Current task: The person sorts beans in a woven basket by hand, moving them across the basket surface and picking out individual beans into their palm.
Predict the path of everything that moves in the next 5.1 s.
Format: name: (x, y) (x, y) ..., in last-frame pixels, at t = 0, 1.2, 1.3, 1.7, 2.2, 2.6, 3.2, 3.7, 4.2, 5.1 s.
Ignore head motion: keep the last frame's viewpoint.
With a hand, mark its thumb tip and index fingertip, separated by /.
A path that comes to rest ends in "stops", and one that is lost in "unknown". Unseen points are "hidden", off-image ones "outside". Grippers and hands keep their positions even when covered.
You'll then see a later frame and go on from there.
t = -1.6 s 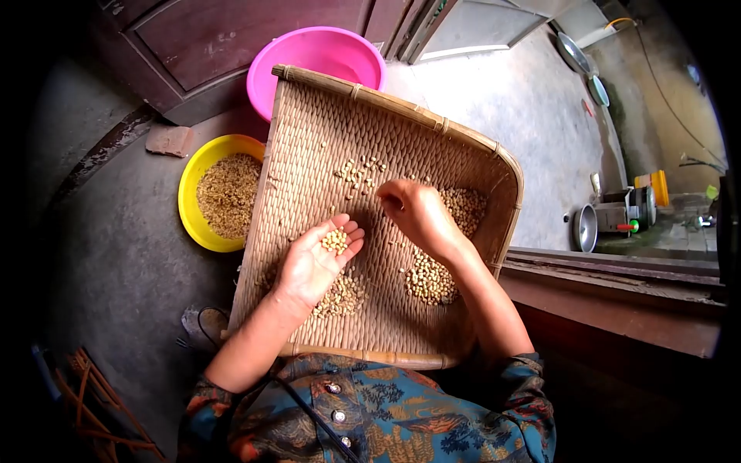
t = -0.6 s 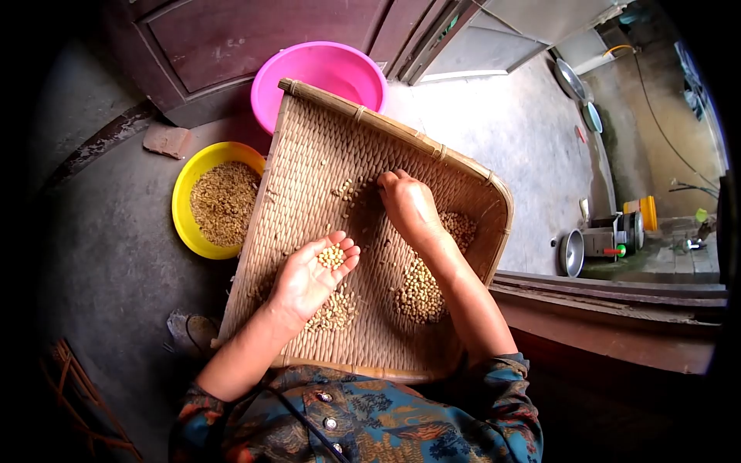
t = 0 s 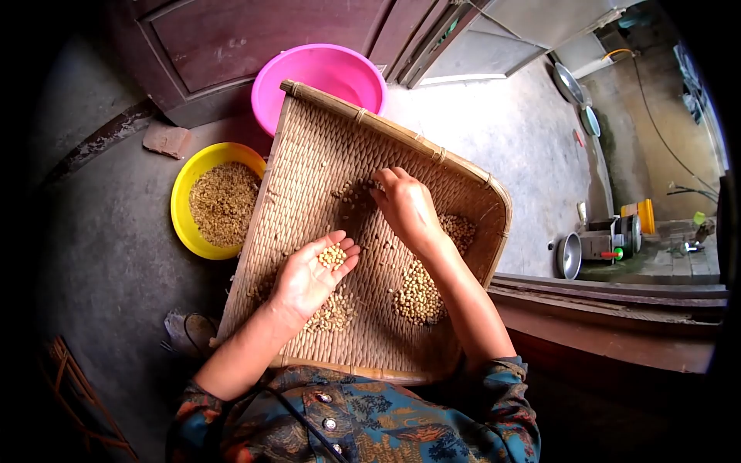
handful of soybeans: (332, 257) (325, 257) (325, 257) (325, 256) (322, 254) (317, 252) (298, 265) (279, 270) (282, 275) (277, 271)
left hand: (326, 239)/(340, 235) (320, 239)/(334, 233) (321, 239)/(334, 233) (318, 239)/(331, 235) (315, 236)/(330, 229) (308, 234)/(323, 229) (291, 249)/(303, 241) (270, 252)/(281, 245) (274, 256)/(286, 249) (268, 254)/(279, 247)
right hand: (383, 189)/(384, 184) (376, 214)/(378, 210) (360, 237)/(364, 228) (354, 196)/(359, 194) (354, 219)/(351, 201) (353, 187)/(352, 183) (370, 192)/(368, 189) (355, 233)/(355, 229) (338, 252)/(337, 244) (338, 258)/(337, 255)

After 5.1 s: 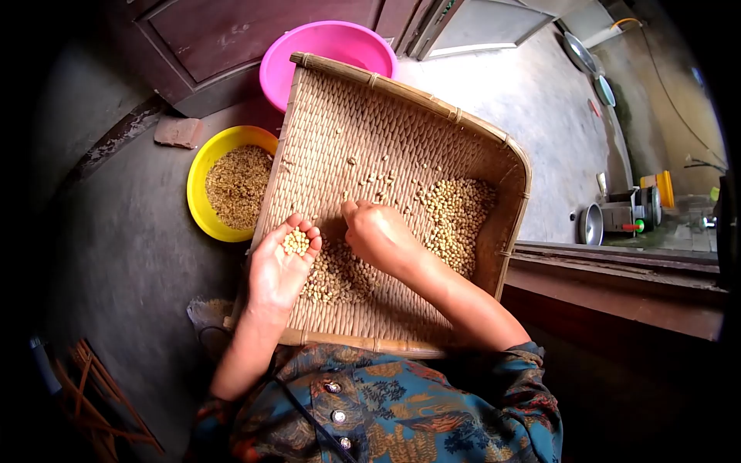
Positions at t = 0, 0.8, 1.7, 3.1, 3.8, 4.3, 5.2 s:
handful of soybeans: (295, 242) (260, 222) (252, 223) (306, 241) (335, 247) (343, 254) (332, 261)
left hand: (285, 225)/(296, 217) (245, 208)/(254, 195) (236, 210)/(244, 196) (296, 225)/(310, 218) (315, 225)/(352, 223) (316, 227)/(363, 228) (320, 233)/(359, 233)
right hand: (358, 225)/(357, 222) (354, 146)/(353, 126) (358, 238)/(351, 237) (386, 229)/(368, 231) (390, 241)/(385, 236) (379, 247)/(378, 234) (357, 291)/(361, 276)

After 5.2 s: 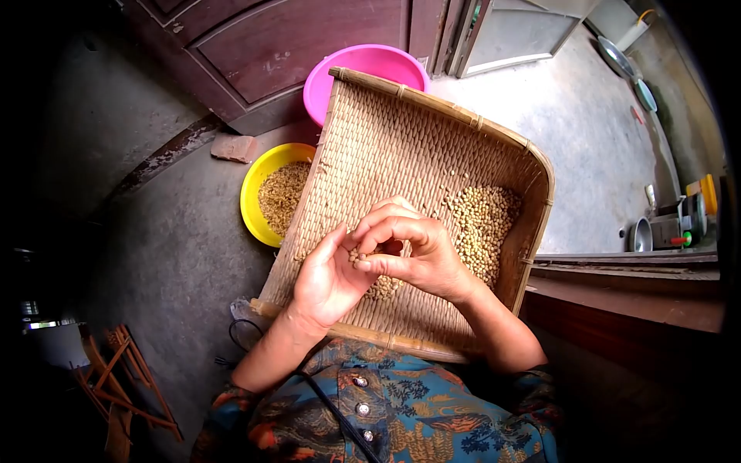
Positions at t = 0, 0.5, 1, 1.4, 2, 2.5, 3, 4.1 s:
handful of soybeans: (357, 255) (289, 187) (374, 72) hidden hidden hidden hidden hidden
left hand: (341, 223)/(375, 224) (264, 166)/(289, 153) (329, 32)/(323, 29) (367, 206)/(384, 205) (369, 217)/(375, 213) (369, 234)/(368, 228) (423, 243)/(423, 238) (389, 296)/(392, 293)
right hand: (362, 270)/(367, 256) (399, 284)/(385, 239) (440, 331)/(436, 312) (448, 336)/(453, 330) (438, 332)/(443, 325) (443, 331)/(445, 327) (442, 330)/(445, 326) (461, 261)/(467, 234)

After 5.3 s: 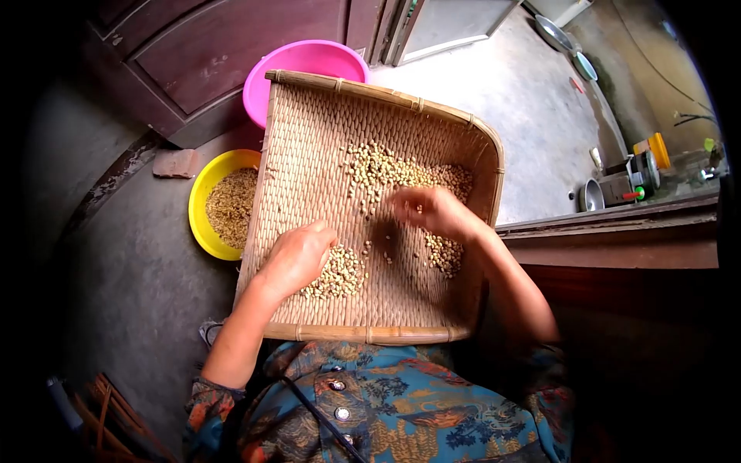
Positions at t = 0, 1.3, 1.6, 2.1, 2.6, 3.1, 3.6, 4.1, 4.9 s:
small handful of soybeans: hidden hidden hidden hidden hidden (319, 231) (304, 229) (325, 229) (327, 228)
left hand: (325, 245)/(328, 244) (329, 238)/(326, 235) (337, 203)/(332, 201) (302, 184)/(302, 176) (310, 184)/(305, 185) (306, 214)/(326, 212) (290, 214)/(311, 207) (315, 214)/(333, 208) (315, 213)/(330, 208)
right hand: (398, 215)/(388, 203) (401, 222)/(401, 219) (379, 187)/(376, 185) (364, 200)/(363, 195) (379, 201)/(376, 197) (344, 221)/(342, 213) (359, 224)/(358, 217) (374, 195)/(373, 188) (400, 205)/(394, 198)

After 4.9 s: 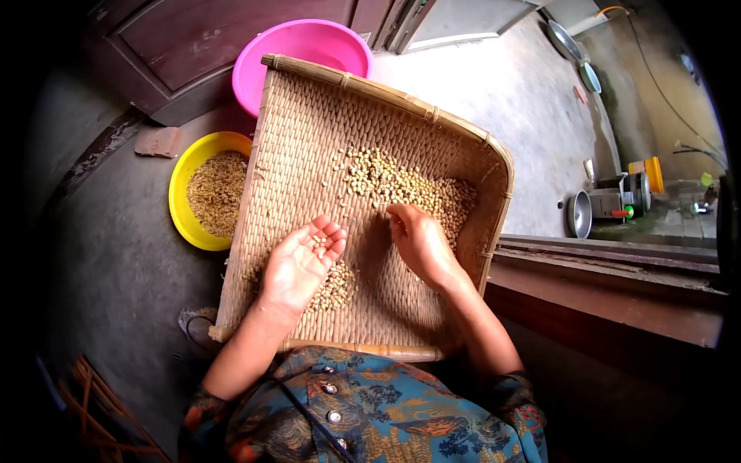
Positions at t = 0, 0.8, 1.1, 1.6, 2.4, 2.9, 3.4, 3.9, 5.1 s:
small handful of soybeans: (320, 243) (308, 240) (303, 238) (306, 242) (305, 244) (303, 247) (288, 244) (293, 245) (270, 243)
right hand: (400, 222)/(393, 213) (365, 229)/(359, 195) (362, 256)/(356, 224) (376, 217)/(377, 198) (360, 200)/(361, 195) (374, 213)/(371, 206) (356, 223)/(357, 225) (355, 214)/(353, 204) (347, 251)/(345, 249)

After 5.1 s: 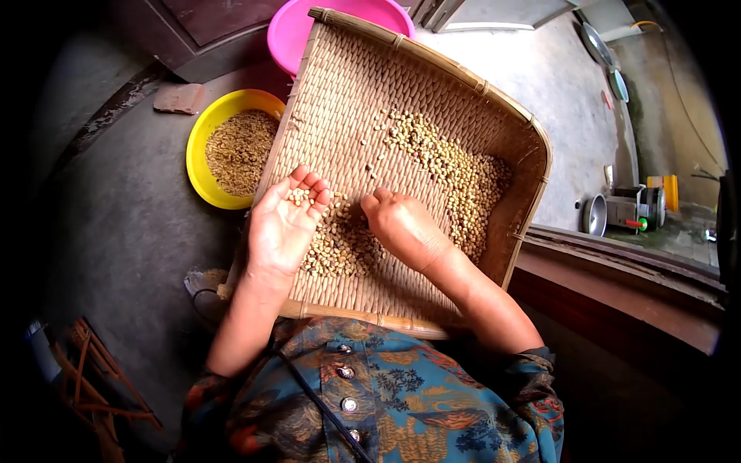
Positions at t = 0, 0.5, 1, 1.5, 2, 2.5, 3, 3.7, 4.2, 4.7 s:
small handful of soybeans: (301, 197) (291, 195) (291, 195) (301, 196) (332, 187) (320, 192) (317, 195) (317, 200) (323, 205) (330, 208)
left hand: (286, 179)/(302, 171) (273, 177)/(293, 169) (275, 178)/(292, 170) (289, 177)/(304, 172) (323, 166)/(340, 162) (310, 172)/(324, 167) (306, 173)/(322, 167) (311, 182)/(322, 172) (314, 184)/(329, 177) (323, 189)/(338, 181)
right hand: (380, 214)/(379, 212) (372, 186)/(361, 171) (352, 201)/(342, 192) (382, 125)/(380, 115) (379, 126)/(379, 127) (406, 156)/(396, 153) (397, 160)/(381, 140) (396, 199)/(399, 190) (403, 171)/(406, 165) (398, 167)/(405, 160)

